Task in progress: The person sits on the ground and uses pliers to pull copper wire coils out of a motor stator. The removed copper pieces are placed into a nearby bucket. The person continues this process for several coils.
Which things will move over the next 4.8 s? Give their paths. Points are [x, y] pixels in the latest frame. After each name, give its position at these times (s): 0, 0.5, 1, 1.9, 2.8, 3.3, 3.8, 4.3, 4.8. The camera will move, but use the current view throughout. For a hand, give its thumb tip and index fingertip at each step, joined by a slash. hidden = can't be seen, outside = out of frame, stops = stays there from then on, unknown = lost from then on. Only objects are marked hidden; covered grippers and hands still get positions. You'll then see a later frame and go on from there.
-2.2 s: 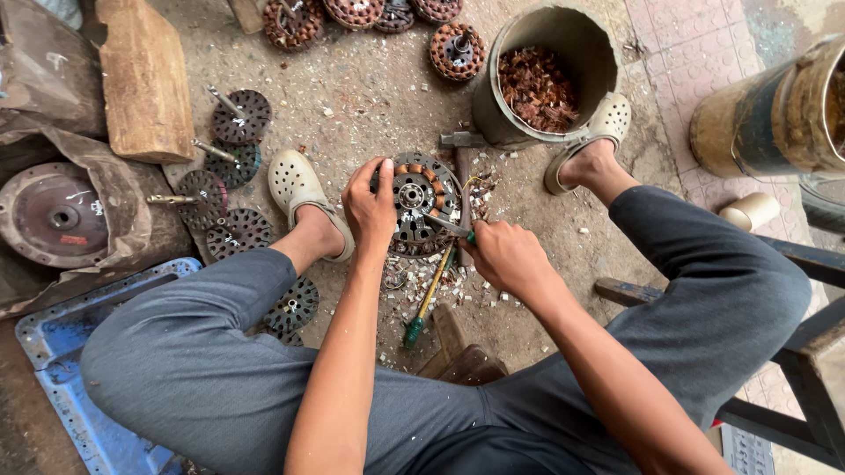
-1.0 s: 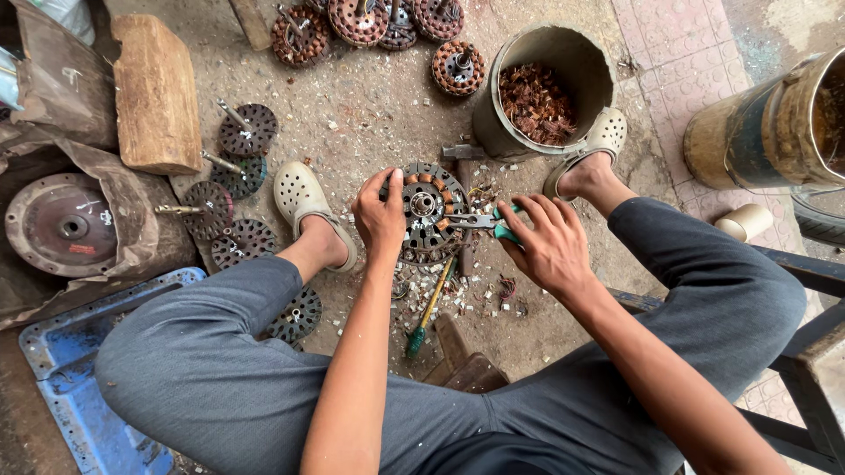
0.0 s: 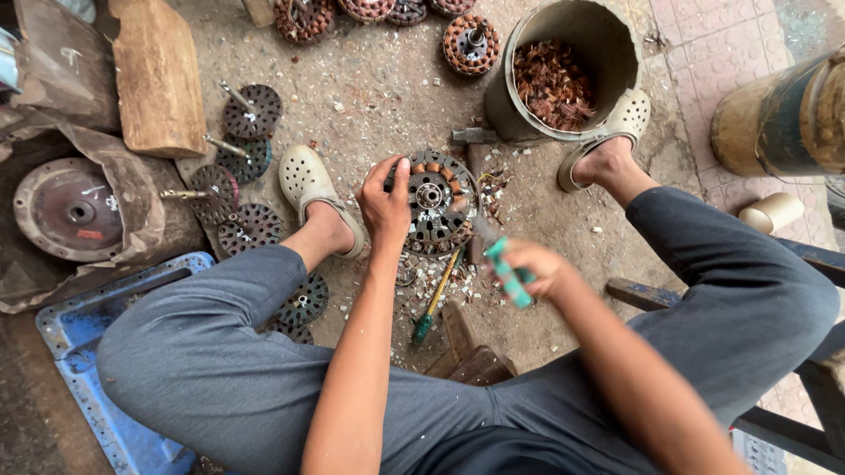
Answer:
green-handled pliers: [499, 257] [538, 220] [559, 228] [480, 256] [509, 260] [477, 254] [476, 235] [478, 242] [483, 222]
left hand: [401, 163]/[396, 158] [403, 163]/[399, 157] [409, 157]/[400, 152] [407, 155]/[402, 152] [401, 156]/[398, 155] [410, 155]/[401, 155] [414, 154]/[401, 154] [423, 157]/[404, 156] [425, 151]/[404, 150]
right hand: [492, 255]/[485, 264] [530, 238]/[516, 237] [559, 227]/[564, 212] [482, 306]/[481, 238] [491, 278]/[521, 224] [470, 282]/[479, 234] [472, 271]/[463, 217] [468, 282]/[460, 225] [495, 257]/[461, 214]

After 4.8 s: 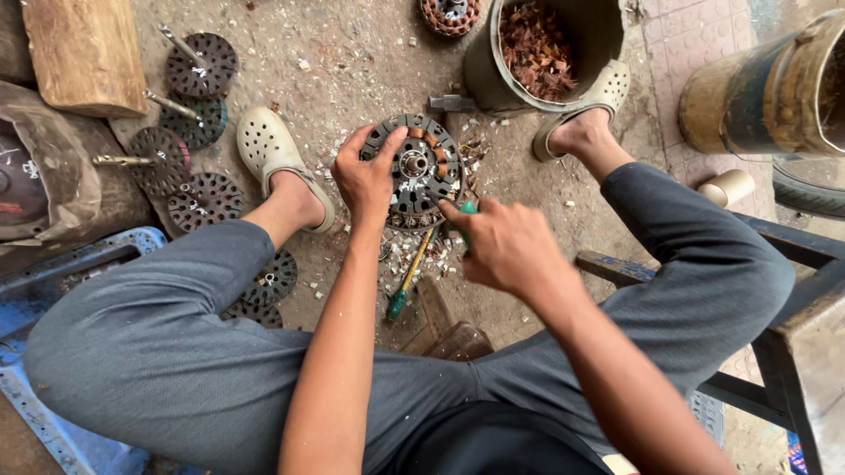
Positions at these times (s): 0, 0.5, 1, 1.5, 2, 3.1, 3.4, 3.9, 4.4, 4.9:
green-handled pliers: [465, 211] [484, 208] [468, 282] hidden hidden [504, 329] [520, 344] [475, 260] [475, 247] [464, 227]
round motor stator with partial copper coils: [413, 165] [417, 164] [425, 207] [408, 213] [412, 207] [419, 209] [421, 217] [423, 168] stops
left hand: [403, 132]/[380, 129] [404, 128]/[385, 126] [408, 166]/[383, 164] [395, 182]/[388, 177] [394, 177]/[394, 177] [405, 180]/[375, 176] [407, 179]/[392, 174] [407, 130]/[380, 131] [387, 131]/[380, 134] [382, 134]/[375, 135]
right hand: [477, 249]/[442, 202] [493, 245]/[453, 205] [477, 206]/[485, 121] [563, 199]/[615, 75] [616, 238]/[685, 119] [575, 221]/[618, 131] [599, 210]/[667, 133] [473, 299]/[453, 235] [473, 287]/[469, 220] [472, 213]/[451, 224]

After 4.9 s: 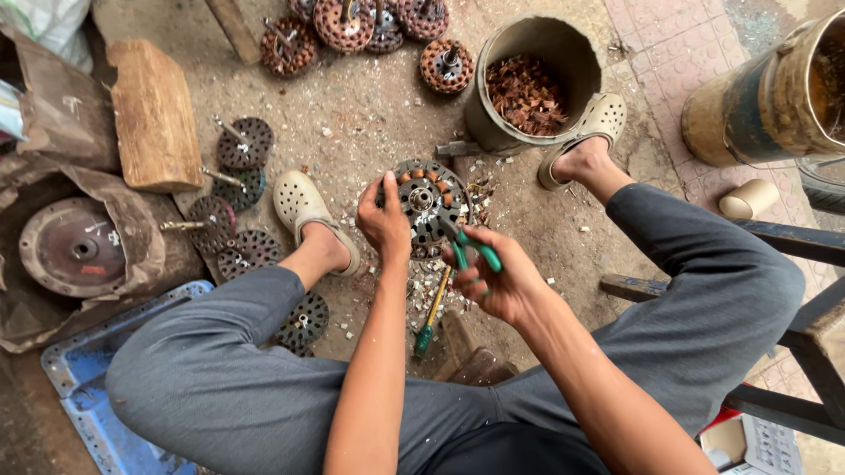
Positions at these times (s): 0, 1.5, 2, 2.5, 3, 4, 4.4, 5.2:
green-handled pliers: [463, 243] [446, 257] [450, 260] [444, 275] [452, 273] [460, 275] [466, 278] [469, 280]
round motor stator with partial copper coils: [421, 201] [422, 201] [425, 196] [427, 208] [427, 204] [426, 249] [429, 247] [429, 242]
left hand: [388, 174]/[384, 177] [389, 174]/[388, 178] [390, 176]/[390, 178] [390, 176]/[389, 179] [384, 186]/[384, 189] [392, 278]/[408, 260] [389, 276]/[403, 263] [384, 224]/[382, 217]
right hand: [468, 229]/[453, 242] [442, 238]/[445, 249] [449, 255]/[449, 258] [439, 299]/[441, 234] [437, 293]/[454, 239] [459, 288]/[470, 242] [461, 297]/[472, 244] [455, 301]/[468, 245]

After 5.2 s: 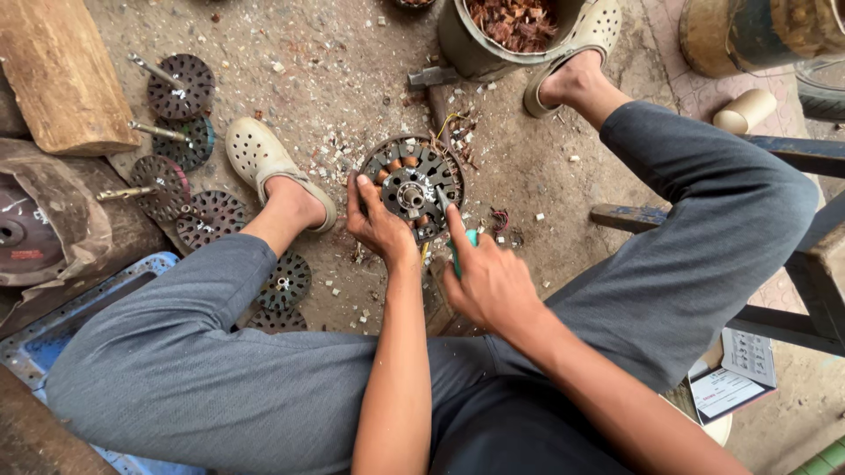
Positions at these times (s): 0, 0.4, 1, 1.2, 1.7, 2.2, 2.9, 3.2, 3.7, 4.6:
green-handled pliers: [461, 239] [460, 223] [441, 200] [455, 205] [484, 303] [479, 261] [488, 231] [473, 256] [466, 259] [473, 242]
right hand: [447, 263]/[458, 199] [447, 259]/[456, 193] [449, 215]/[462, 216] [454, 229]/[445, 201] [505, 325]/[469, 263] [497, 287]/[464, 226] [501, 261]/[473, 200] [495, 281]/[456, 225] [489, 287]/[446, 236] [496, 268]/[455, 220]

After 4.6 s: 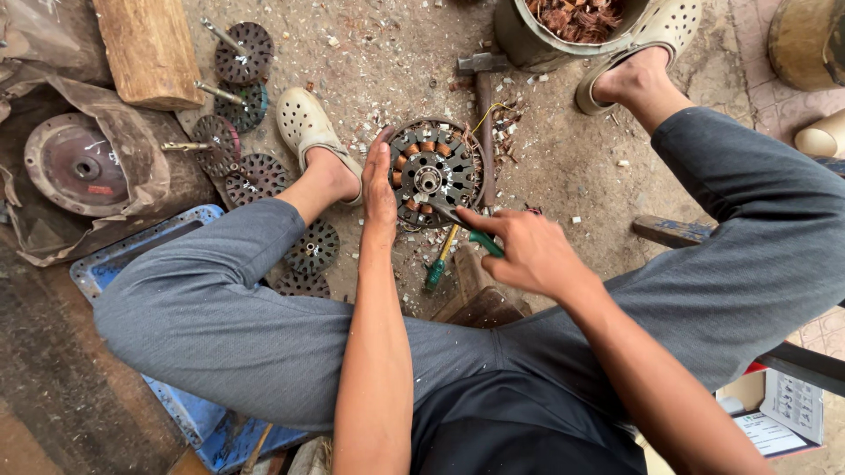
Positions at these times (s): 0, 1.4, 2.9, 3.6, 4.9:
green-handled pliers: [474, 232] [475, 230] [531, 241] [552, 199] [476, 200]
round motor stator with partial copper coils: [428, 177] [432, 176] [428, 178] [431, 172] [410, 170]
left hand: [379, 146]/[389, 130] [386, 145]/[390, 132] [428, 152]/[393, 128] [407, 112]/[387, 103] [406, 117]/[382, 110]
right hand: [493, 262]/[460, 208] [496, 251]/[480, 246] [538, 259]/[529, 236] [538, 210]/[533, 181] [501, 217]/[502, 210]

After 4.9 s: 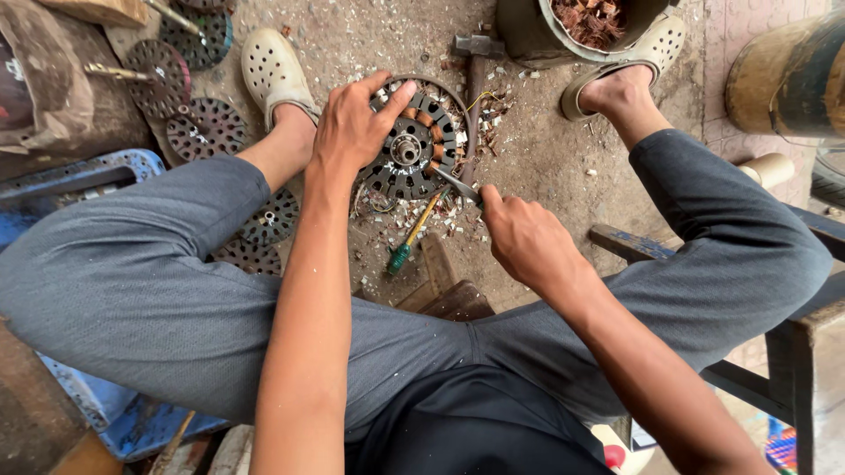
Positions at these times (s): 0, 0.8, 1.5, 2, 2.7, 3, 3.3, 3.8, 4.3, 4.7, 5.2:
green-handled pliers: [471, 193] [465, 203] [452, 222] [503, 247] [532, 193] [512, 156] [464, 218] [460, 205] [463, 202] [470, 212] [545, 205]
right hand: [496, 216]/[498, 208] [462, 204]/[472, 223] [440, 268]/[446, 242] [498, 279]/[479, 265] [518, 203]/[522, 209] [506, 189]/[511, 146] [460, 254]/[453, 184] [457, 255]/[444, 181] [450, 249]/[445, 176] [469, 252]/[446, 190] [514, 226]/[561, 177]

